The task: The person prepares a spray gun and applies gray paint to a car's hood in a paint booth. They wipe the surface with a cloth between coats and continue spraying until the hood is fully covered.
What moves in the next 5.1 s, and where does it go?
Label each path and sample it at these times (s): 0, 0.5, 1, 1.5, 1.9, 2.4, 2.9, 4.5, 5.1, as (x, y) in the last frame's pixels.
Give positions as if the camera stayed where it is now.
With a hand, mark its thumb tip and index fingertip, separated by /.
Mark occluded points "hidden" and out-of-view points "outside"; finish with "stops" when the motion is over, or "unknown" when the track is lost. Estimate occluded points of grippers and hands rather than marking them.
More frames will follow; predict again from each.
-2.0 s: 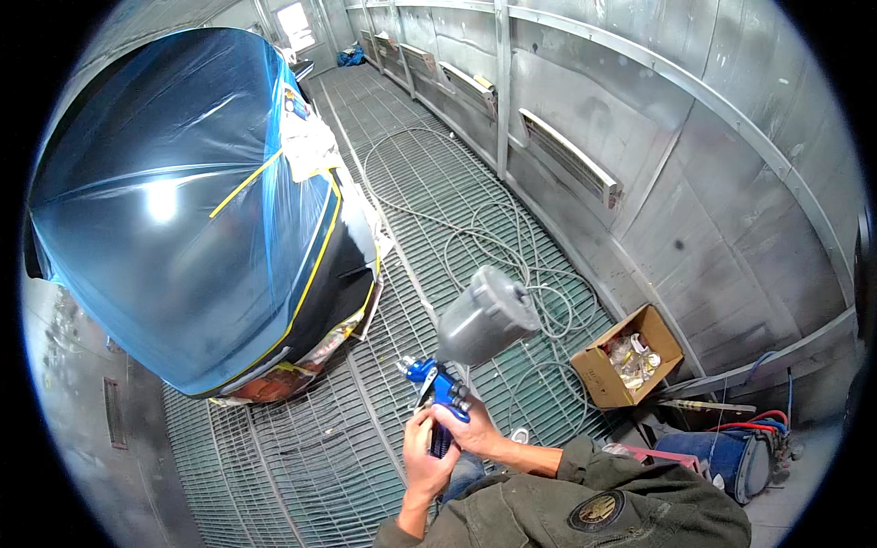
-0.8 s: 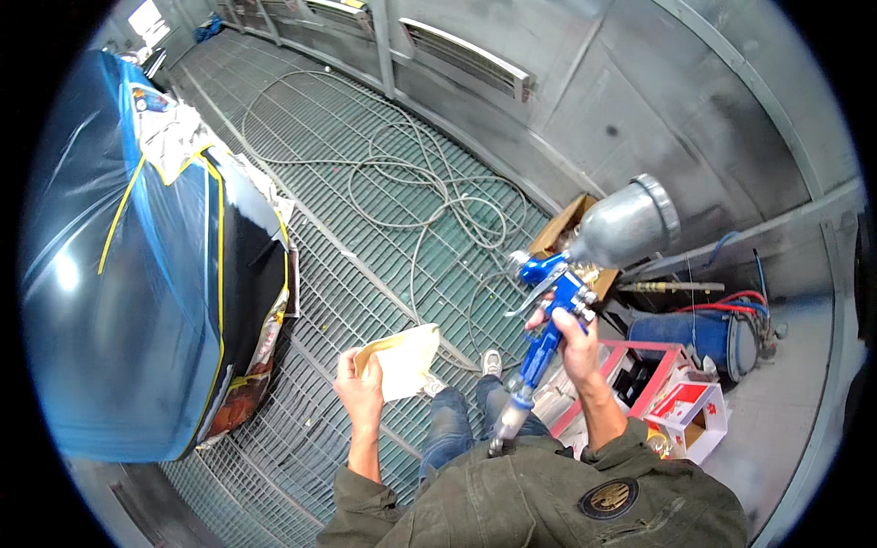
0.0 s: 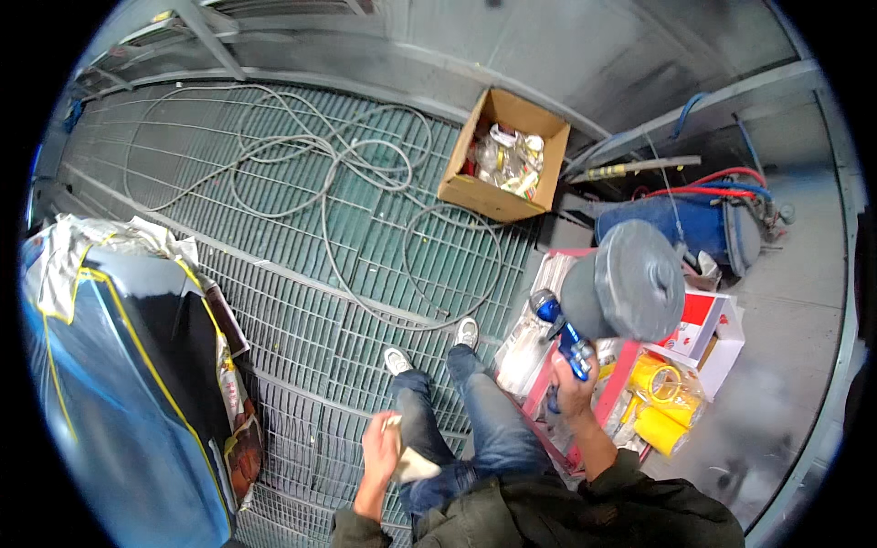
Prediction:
blue spray gun with gray cup: (570, 333) (539, 369) (525, 372) (535, 422) (431, 538) hidden hidden outside outside
pale yellow wiping cloth: (411, 459) (404, 314) (410, 335) (307, 532) outside outside outside outside outside
long gray air hose: (336, 162) (404, 261) (410, 275) (280, 385) outside outside outside outside outside
left hand: (393, 423)/(397, 418) (429, 311)/(429, 312) (433, 356)/(435, 350) (268, 539)/(264, 519) outside outside outside outside outside
right hand: (556, 361)/(565, 342) (524, 378)/(518, 391) (511, 382)/(507, 397) (527, 439)/(528, 452) (437, 545)/(453, 541) unknown

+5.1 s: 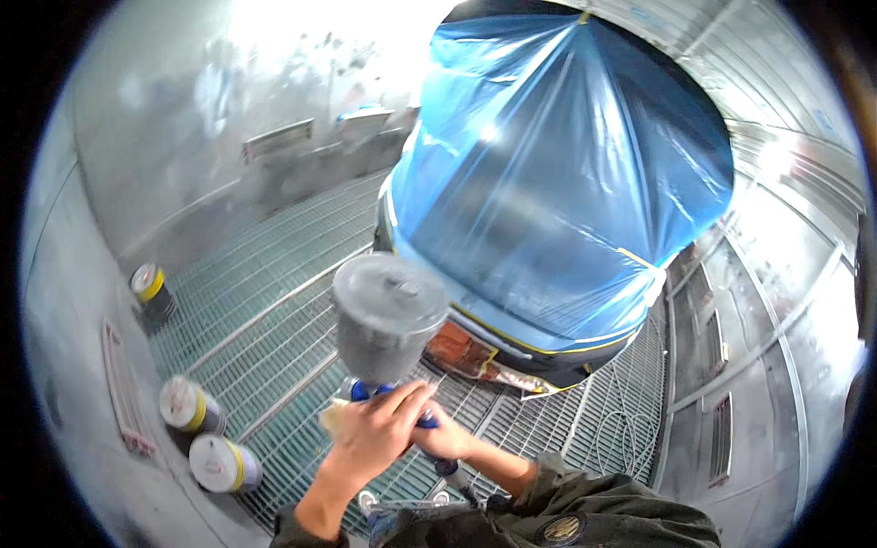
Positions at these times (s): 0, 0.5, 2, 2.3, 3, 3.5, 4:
blue spray gun with gray cup: (386, 384) (384, 387) (409, 367) (399, 358) (344, 283) (356, 299) (361, 325)
pale yellow wiping cloth: (333, 416) (337, 403) (418, 500) (415, 498) (383, 459) (390, 481) (397, 488)
long gray air hose: (469, 496) (472, 496) (460, 493) (450, 492) (415, 495) (423, 497) (439, 497)
left hand: (426, 410)/(432, 393) (422, 421)/(422, 404) (441, 451)/(448, 445) (434, 441)/(440, 439) (385, 392)/(394, 386) (416, 408)/(415, 399) (421, 421)/(419, 417)
right hand: (401, 429)/(389, 411) (395, 436)/(387, 432) (399, 401)/(393, 392) (386, 383)/(379, 370) (332, 318)/(327, 307) (344, 336)/(344, 336) (380, 339)/(405, 339)

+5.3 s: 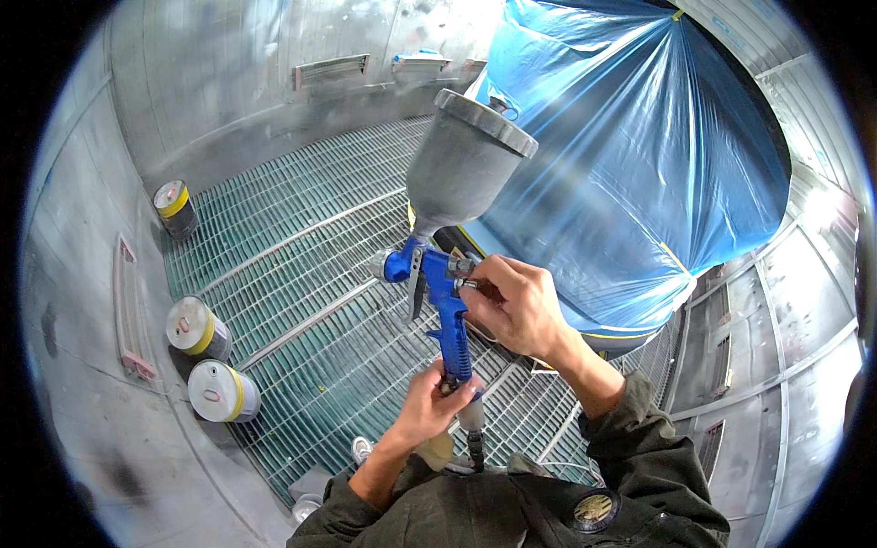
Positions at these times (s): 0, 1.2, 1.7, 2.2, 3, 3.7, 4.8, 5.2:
blue spray gun with gray cup: (434, 267) (448, 254) (427, 267) (425, 270) (418, 266) (428, 257) (414, 252) (426, 66)
pale yellow wiping cloth: (436, 449) (415, 444) (424, 458) (422, 461) (418, 458) (401, 447) (383, 440) (359, 458)
long gray air hose: (477, 460) (462, 467) (469, 471) (467, 474) (451, 480) (440, 480) (414, 468) (368, 393)
left hand: (477, 384)/(471, 381) (472, 383)/(474, 371) (478, 388)/(473, 379) (477, 392)/(470, 384) (476, 394)/(472, 383) (445, 379)/(454, 376) (432, 380)/(440, 368) (406, 425)/(410, 416)
right hand: (464, 287)/(488, 290) (432, 283)/(420, 282) (457, 277)/(473, 272) (454, 272)/(468, 272) (409, 313)/(394, 278) (407, 288)/(397, 293) (387, 287)/(382, 293) (423, 86)/(404, 79)

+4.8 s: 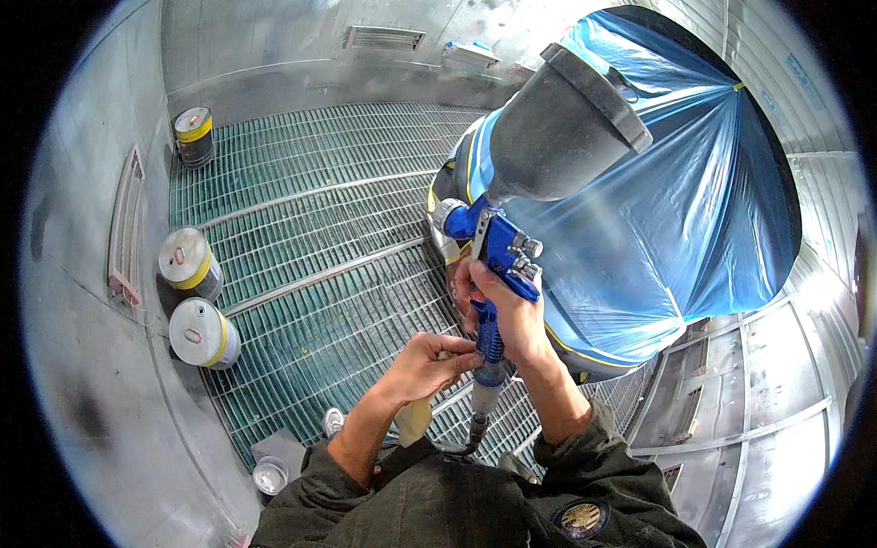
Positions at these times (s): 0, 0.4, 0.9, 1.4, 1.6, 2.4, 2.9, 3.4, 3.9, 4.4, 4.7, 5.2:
blue spray gun with gray cup: (497, 236) (606, 84) (776, 90) (624, 61) (537, 71) (405, 53) (381, 72) (400, 45) (411, 40) (429, 68) (426, 96) (410, 112)
pale yellow wiping cloth: (412, 418) (364, 433) (265, 345) (193, 176) (226, 193) (289, 80) (314, 54) (381, 34) (404, 35) (427, 72) (478, 102) (487, 100)
long gray air hose: (466, 449) (424, 367) (377, 268) (370, 163) (416, 103) (414, 63) (363, 78) (390, 44) (449, 38) (470, 75) (455, 93) (435, 119)
left hand: (479, 363)/(483, 353) (421, 406)/(424, 397) (247, 300)/(254, 305) (219, 127)/(221, 118) (258, 160)/(256, 150) (296, 74)/(305, 73) (321, 50)/(326, 52) (388, 30)/(394, 35) (409, 33)/(412, 39) (432, 71)/(434, 75) (477, 101)/(482, 101) (478, 106)/(487, 101)
right hand: (476, 263)/(464, 267) (609, 102)/(568, 81) (798, 61)/(766, 27) (617, 51)/(608, 44) (528, 73)/(515, 75) (393, 49)/(400, 49) (376, 68)/(383, 73) (389, 39)/(401, 46) (405, 37)/(413, 40) (427, 66)/(433, 70) (424, 92)/(425, 98) (411, 112)/(412, 115)

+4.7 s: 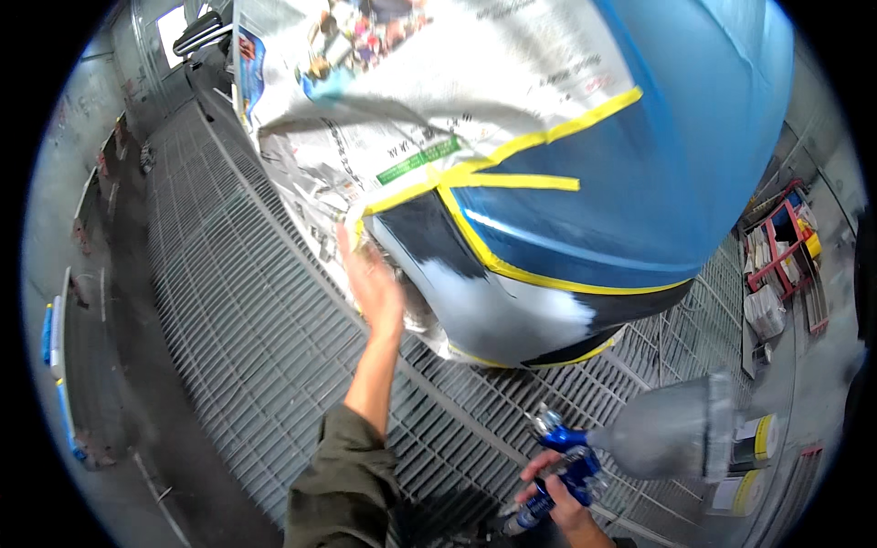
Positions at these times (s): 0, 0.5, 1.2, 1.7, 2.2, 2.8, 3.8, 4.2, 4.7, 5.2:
blue spray gun with gray cup: (581, 455) (555, 465) (530, 478) (554, 483) (575, 500) (584, 513) (586, 523) (629, 486) (642, 461) (640, 454)
pale yellow wiping cloth: (367, 247) (420, 201) (375, 225) (574, 305) (473, 279) (460, 344) (534, 353) (512, 356) (565, 352) (494, 385)
long gray air hose: (728, 327) (617, 377) (602, 390) (647, 377) (671, 422) (660, 437) (660, 464) (676, 426) (671, 396) (671, 400)
left hand: (378, 252)/(351, 232) (470, 241)/(462, 201) (414, 237)/(377, 217) (565, 340)/(590, 327) (478, 304)/(508, 295) (451, 349)/(472, 347) (527, 364)/(545, 364) (505, 368)/(525, 364) (566, 364)/(579, 354) (493, 392)/(497, 383)
right hand: (547, 476)/(539, 459) (519, 465)/(516, 457) (502, 469)/(496, 464) (528, 484)/(531, 460) (559, 497)/(547, 480) (568, 513)/(558, 498) (579, 517)/(583, 504) (620, 487)/(607, 480) (634, 468)/(620, 464) (632, 460)/(620, 456)

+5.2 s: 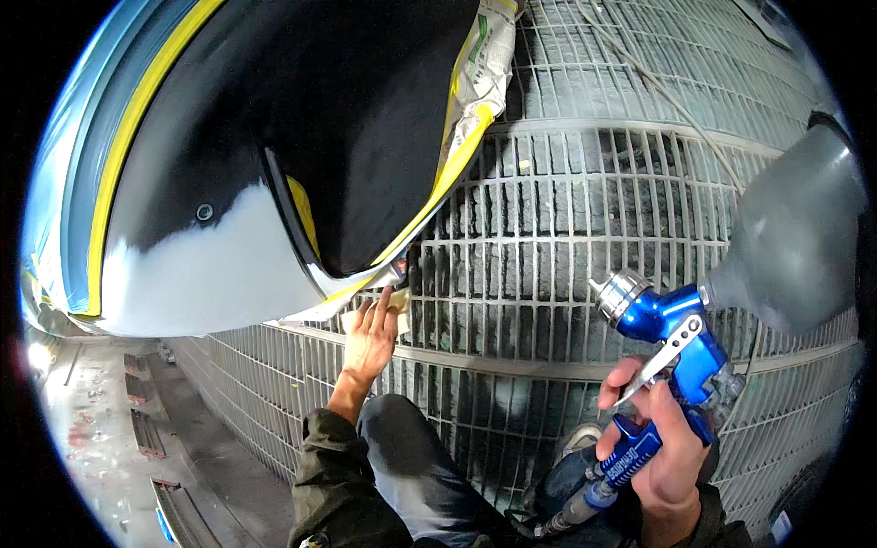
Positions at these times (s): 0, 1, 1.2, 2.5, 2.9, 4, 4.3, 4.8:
blue spray gun with gray cup: (689, 333) (693, 336) (693, 328) (662, 313) (656, 327) (578, 250) (660, 151) (754, 176)
pale yellow wiping cloth: (384, 314) (404, 325) (400, 328) (348, 72) (330, 154) (236, 49) (184, 120) outside
long gray air hose: (678, 110) (683, 97) (680, 91) (696, 75) (702, 76) (844, 237) (856, 273) (852, 309)
left hand: (391, 321)/(388, 306) (397, 291)/(383, 254) (386, 297)/(365, 269) (387, 118)/(428, 84) (360, 196)/(385, 156) (255, 122)/(279, 60) (223, 147)/(241, 79) outside
right hand: (661, 375)/(626, 362) (660, 385)/(637, 356) (659, 380)/(635, 352) (634, 368)/(613, 343) (614, 392)/(596, 361) (541, 324)/(506, 256) (634, 188)/(597, 161) (742, 204)/(713, 188)

